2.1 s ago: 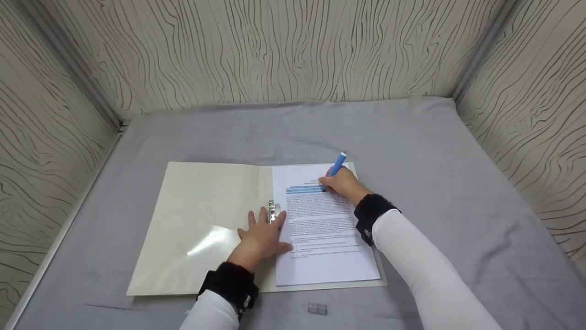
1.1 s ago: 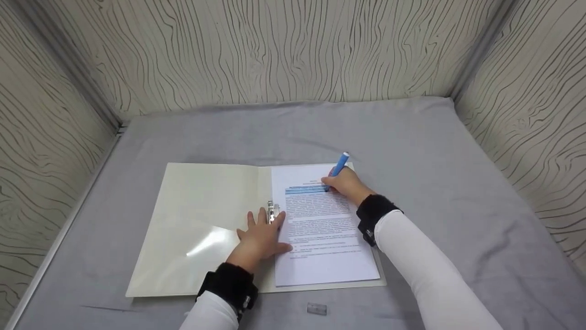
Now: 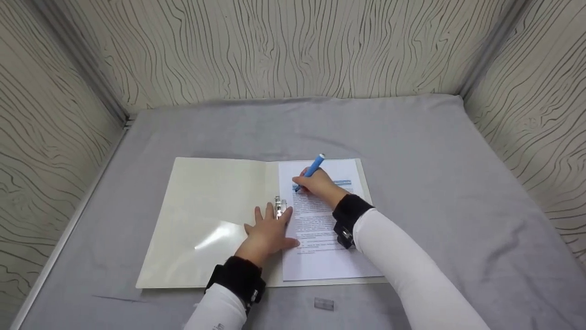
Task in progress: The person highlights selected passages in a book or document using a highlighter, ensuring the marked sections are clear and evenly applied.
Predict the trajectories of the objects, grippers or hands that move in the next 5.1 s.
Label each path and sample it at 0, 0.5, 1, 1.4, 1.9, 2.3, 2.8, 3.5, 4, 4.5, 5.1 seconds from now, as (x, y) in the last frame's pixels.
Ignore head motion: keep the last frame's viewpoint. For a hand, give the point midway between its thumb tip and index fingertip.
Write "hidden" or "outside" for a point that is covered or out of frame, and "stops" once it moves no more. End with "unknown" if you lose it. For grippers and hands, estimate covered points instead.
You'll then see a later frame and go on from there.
blue highlighter pen: (310, 172) (310, 172) (307, 172) (308, 172) (310, 172) (312, 171) (315, 171) (318, 171) (320, 171) stops
right hand: (306, 189) (306, 188) (304, 190) (305, 189) (307, 189) (309, 189) (311, 189) (315, 188) (317, 189) stops

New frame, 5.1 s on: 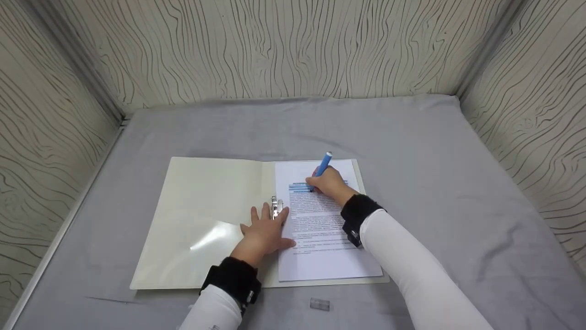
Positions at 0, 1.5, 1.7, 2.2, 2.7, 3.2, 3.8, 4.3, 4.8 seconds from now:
blue highlighter pen: (321, 171) (327, 170) (327, 170) (329, 170) (331, 170) (333, 171) (334, 171) stops
right hand: (318, 188) (323, 188) (324, 188) (325, 188) (327, 188) (330, 188) stops

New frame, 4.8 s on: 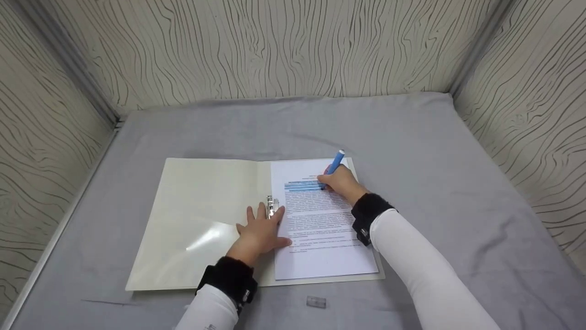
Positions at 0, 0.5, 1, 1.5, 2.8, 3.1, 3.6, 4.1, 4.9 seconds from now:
blue highlighter pen: (332, 169) (334, 169) (337, 168) (338, 169) (345, 167) (345, 168) (347, 168) stops
right hand: (329, 186) (331, 186) (333, 186) (335, 187) (341, 185) (341, 185) (343, 185) stops

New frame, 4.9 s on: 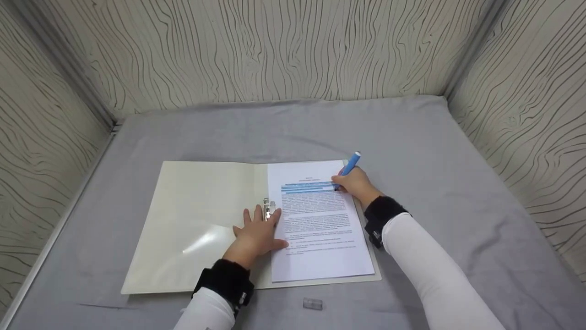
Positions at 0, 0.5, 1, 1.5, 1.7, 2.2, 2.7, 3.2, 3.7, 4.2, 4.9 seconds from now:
blue highlighter pen: (347, 171) (351, 170) (353, 170) (356, 171) (355, 170) (304, 175) (294, 174) (293, 176) (292, 175) (294, 174) (298, 175)
right hand: (343, 187) (346, 187) (349, 186) (350, 186) (346, 185) (299, 191) (289, 191) (290, 192) (289, 193) (292, 193) (295, 193)

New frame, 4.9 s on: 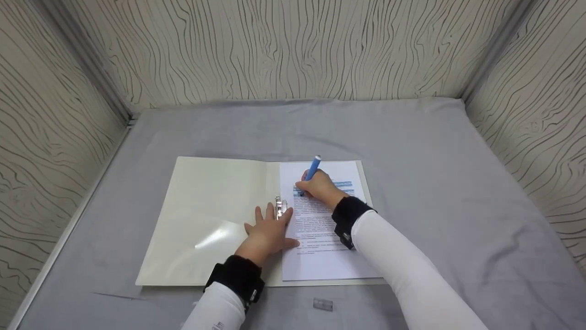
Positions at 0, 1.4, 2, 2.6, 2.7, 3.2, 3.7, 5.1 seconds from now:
blue highlighter pen: (310, 175) (314, 174) (316, 174) (317, 174) (318, 174) (319, 175) (322, 174) (327, 173)
right hand: (307, 192) (310, 193) (312, 192) (314, 192) (314, 192) (316, 192) (318, 192) (323, 191)

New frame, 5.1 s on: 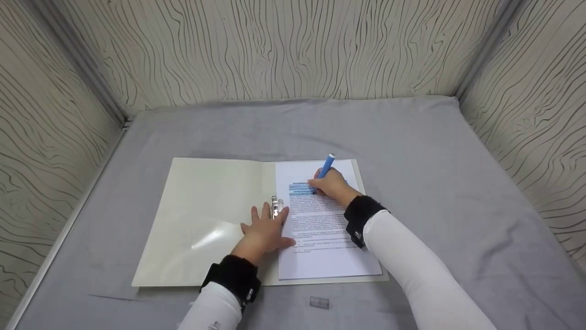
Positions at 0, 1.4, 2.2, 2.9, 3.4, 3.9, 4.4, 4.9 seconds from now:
blue highlighter pen: (323, 172) (329, 172) (332, 173) (335, 173) (338, 172) (340, 172) stops
right hand: (319, 190) (325, 191) (327, 191) (331, 190) (333, 190) (335, 191) stops

